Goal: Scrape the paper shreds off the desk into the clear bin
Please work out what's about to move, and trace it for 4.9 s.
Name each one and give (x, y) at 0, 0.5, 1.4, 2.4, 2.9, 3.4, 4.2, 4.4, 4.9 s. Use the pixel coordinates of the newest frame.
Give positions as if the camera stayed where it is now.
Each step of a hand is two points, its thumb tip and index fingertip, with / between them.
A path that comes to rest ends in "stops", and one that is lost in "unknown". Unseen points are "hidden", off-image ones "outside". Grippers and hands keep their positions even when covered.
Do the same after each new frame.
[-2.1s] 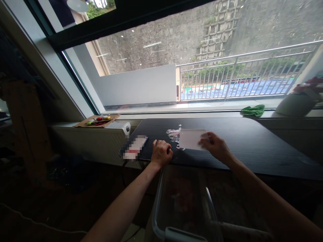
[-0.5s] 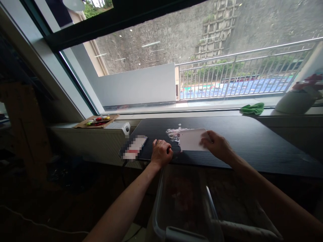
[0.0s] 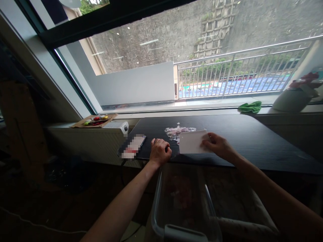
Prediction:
white plastic scraper: (193, 143) (197, 145) (196, 148) (200, 143) (206, 139) (214, 141) (227, 146) (229, 149) (232, 148)
right hand: (200, 141)/(202, 139) (206, 144)/(206, 144) (203, 147)/(203, 145) (208, 143)/(209, 141) (213, 140)/(214, 138) unknown

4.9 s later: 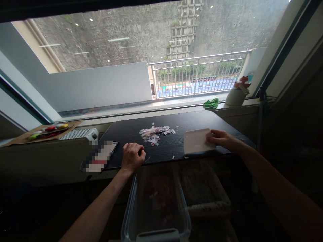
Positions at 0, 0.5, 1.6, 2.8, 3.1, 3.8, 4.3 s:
white plastic scraper: (198, 141) (185, 142) (165, 135) (159, 136) (184, 137) (189, 137) (193, 137)
left hand: (143, 150)/(144, 151) (143, 150)/(144, 151) (143, 151)/(145, 151) (143, 151)/(145, 151) (144, 151)/(145, 151) (141, 148)/(143, 148) (154, 154)/(156, 152)
right hand: (205, 140)/(203, 137) (193, 139)/(191, 136) (171, 135)/(174, 135) (167, 135)/(168, 135) (188, 136)/(192, 134) unknown

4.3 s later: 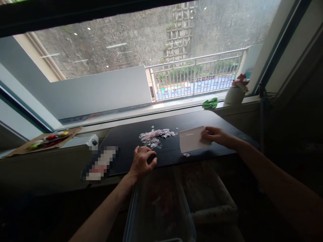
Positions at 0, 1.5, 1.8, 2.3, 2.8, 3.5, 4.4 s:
white plastic scraper: (193, 139) (170, 138) (175, 135) (171, 142) (170, 150) (172, 150) (169, 152)
left hand: (155, 158)/(156, 156) (144, 155)/(146, 154) (145, 158)/(146, 156) stops
right hand: (199, 138)/(199, 134) (174, 138)/(178, 136) (180, 136)/(182, 135) (177, 143)/(177, 140) (175, 149)/(175, 146) stops

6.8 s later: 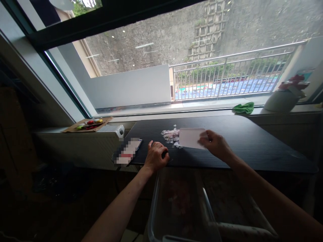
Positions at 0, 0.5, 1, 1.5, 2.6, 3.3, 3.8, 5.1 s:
white plastic scraper: (193, 138) (194, 136) (195, 135) (198, 135) (237, 154) (199, 141) (194, 138) (195, 150)
right hand: (200, 138)/(201, 137) (201, 138)/(201, 137) (202, 137)/(201, 135) (205, 136)/(205, 135) (247, 155)/(246, 151) (206, 143)/(209, 142) (201, 140)/(202, 139) (201, 150)/(201, 148)

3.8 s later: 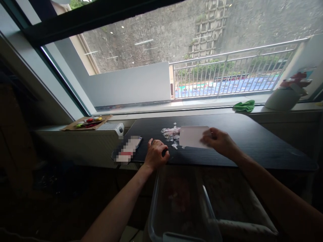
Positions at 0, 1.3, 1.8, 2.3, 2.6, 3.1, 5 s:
white plastic scraper: (194, 136) (196, 149) (194, 150) (193, 139) (195, 139) (193, 139) (211, 134)
left hand: (167, 152)/(168, 151) (167, 152)/(168, 151) (167, 152)/(168, 151) (166, 152)/(168, 151) (171, 158)/(173, 153) (173, 155)/(175, 152) (174, 156)/(175, 153)
right hand: (201, 138)/(203, 138) (202, 149)/(201, 147) (202, 150)/(202, 146) (201, 140)/(201, 139) (202, 139)/(202, 139) (203, 141)/(202, 139) (221, 133)/(220, 131)

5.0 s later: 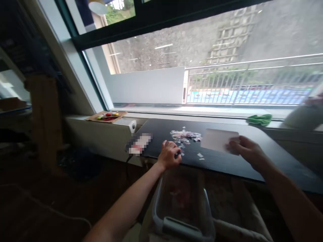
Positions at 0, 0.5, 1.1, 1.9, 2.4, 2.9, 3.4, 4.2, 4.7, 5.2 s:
white plastic scraper: (220, 141) (208, 142) (224, 148) (233, 155) (219, 150) (203, 145) (202, 144) (201, 151) (199, 152) (198, 152)
left hand: (180, 156)/(182, 154) (180, 156)/(182, 153) (180, 155)/(182, 153) (180, 155)/(182, 152) (178, 154)/(181, 151) (173, 150)/(175, 148) stops
right hand: (230, 142)/(229, 140) (214, 142)/(212, 139) (232, 147)/(228, 144) (242, 154)/(239, 151) (229, 149)/(226, 145) (209, 144)/(210, 143) (211, 143)/(212, 143) (207, 150)/(206, 147) (205, 151)/(204, 148) (205, 149)/(203, 147)

